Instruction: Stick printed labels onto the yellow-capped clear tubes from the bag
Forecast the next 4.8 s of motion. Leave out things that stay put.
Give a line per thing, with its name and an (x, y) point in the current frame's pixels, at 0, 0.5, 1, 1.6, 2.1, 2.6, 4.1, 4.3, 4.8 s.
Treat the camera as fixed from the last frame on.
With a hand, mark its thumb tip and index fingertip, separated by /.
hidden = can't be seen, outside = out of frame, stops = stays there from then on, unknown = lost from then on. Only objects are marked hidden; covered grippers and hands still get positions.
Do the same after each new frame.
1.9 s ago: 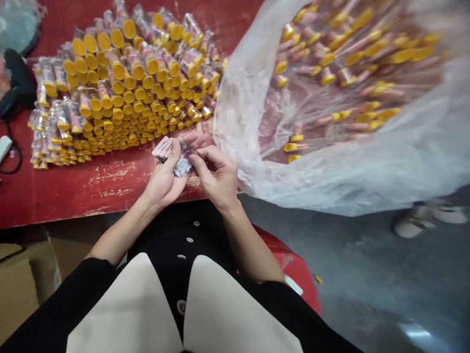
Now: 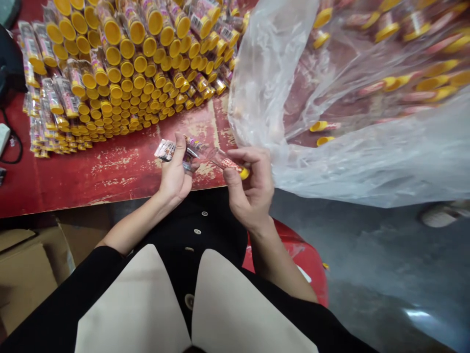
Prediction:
stack of printed labels: (168, 152) (170, 154) (175, 162) (69, 102) (78, 117) (170, 142) (175, 149) stops
yellow-capped clear tube: (226, 163) (212, 163) (207, 163) (104, 107) (68, 61) stops
yellow-capped clear tube: hidden hidden hidden hidden hidden hidden (232, 160) (247, 165) (221, 159)
left hand: (185, 126)/(188, 142) (196, 141)/(189, 155) (207, 154)/(198, 153) (84, 81)/(81, 83) (88, 95)/(105, 91) (185, 121)/(187, 131) (205, 133)/(195, 143) (195, 131)/(193, 143) (211, 140)/(199, 145)
right hand: (228, 170)/(227, 156) (226, 179)/(221, 154) (219, 175)/(220, 163) (210, 174)/(217, 158) (373, 64)/(353, 61) outside (235, 173)/(253, 149) (246, 174)/(264, 156) (235, 180)/(243, 154)

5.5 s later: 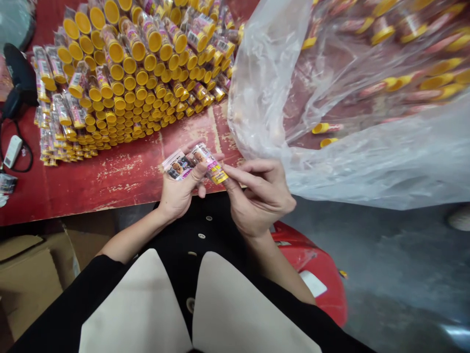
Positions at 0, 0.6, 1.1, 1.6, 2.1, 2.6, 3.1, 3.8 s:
stack of printed labels: (177, 165) (53, 89) (110, 116) (193, 155) (180, 157) (184, 163) (175, 158) (178, 164)
yellow-capped clear tube: (211, 164) (88, 98) hidden hidden hidden hidden hidden hidden
yellow-capped clear tube: hidden hidden hidden (239, 154) (249, 145) (237, 163) (213, 166) (206, 160)
left hand: (211, 162)/(200, 140) (96, 82)/(78, 65) (113, 91)/(133, 99) (205, 136)/(210, 138) (191, 138)/(189, 146) (200, 145)/(199, 149) (206, 160)/(198, 153) (209, 161)/(188, 136)
right hand: (224, 176)/(225, 166) (207, 178)/(212, 160) (322, 99)/(327, 107) (216, 154)/(222, 151) (251, 147)/(234, 140) (235, 176)/(248, 156) (228, 182)/(232, 155) (218, 168)/(214, 161)

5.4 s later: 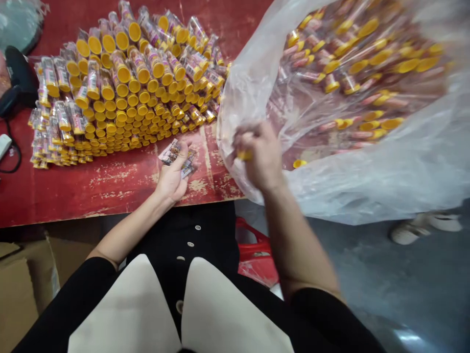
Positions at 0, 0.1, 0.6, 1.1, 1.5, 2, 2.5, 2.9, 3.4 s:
stack of printed labels: (176, 157) (177, 158) (165, 168) (171, 170) (169, 169) (164, 168) (165, 170) (168, 169) (174, 174)
yellow-capped clear tube: (242, 154) (211, 165) (211, 172) (212, 186) (215, 181) (211, 182) (213, 184) (206, 185) (205, 183)
left hand: (188, 141)/(188, 143) (192, 144)/(191, 147) (184, 148)/(179, 163) (186, 150)/(184, 164) (184, 150)/(181, 164) (184, 155)/(181, 168) (182, 156)/(178, 166) (185, 155)/(182, 163) (197, 174)/(191, 175)
right hand: (243, 130)/(238, 130) (204, 160)/(205, 152) (205, 160)/(204, 157) (203, 189)/(210, 176) (217, 189)/(225, 176) (215, 191)/(225, 177) (227, 196)/(228, 181) (215, 200)/(221, 185) (213, 201)/(220, 188)

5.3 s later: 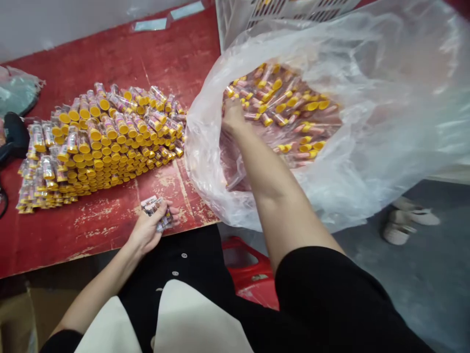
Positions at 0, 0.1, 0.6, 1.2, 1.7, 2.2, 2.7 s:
yellow-capped clear tube: hidden hidden (191, 203) (190, 209) (188, 211) (184, 224) (189, 214)
left hand: (169, 199)/(170, 203) (163, 195)/(163, 199) (164, 195)/(162, 197) (158, 188)/(158, 199) (165, 194)/(165, 200) (161, 198)/(162, 194) (156, 196)/(160, 197)
right hand: (214, 97)/(215, 104) (224, 96)/(223, 110) (168, 204)/(175, 199) (188, 214)/(186, 193) (186, 216)/(197, 204) (171, 211)/(177, 216) (186, 218)/(192, 203)

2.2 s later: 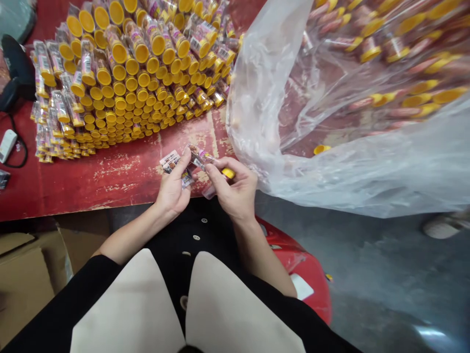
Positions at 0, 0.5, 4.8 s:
yellow-capped clear tube: (220, 181) (231, 169) hidden
right hand: (205, 166)/(210, 173) (226, 174)/(237, 156) unknown

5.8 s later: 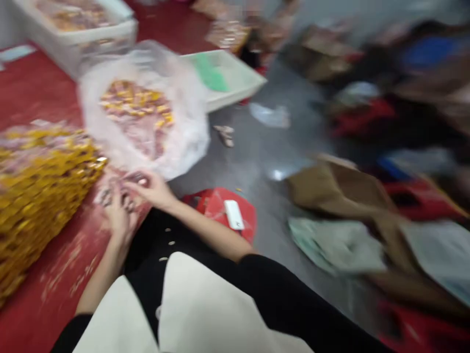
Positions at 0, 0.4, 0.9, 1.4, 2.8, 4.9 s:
stack of printed labels: hidden (88, 214) (109, 199) (116, 191) (119, 202) (109, 195)
yellow-capped clear tube: hidden (126, 192) (143, 187) (154, 177) (137, 193) hidden

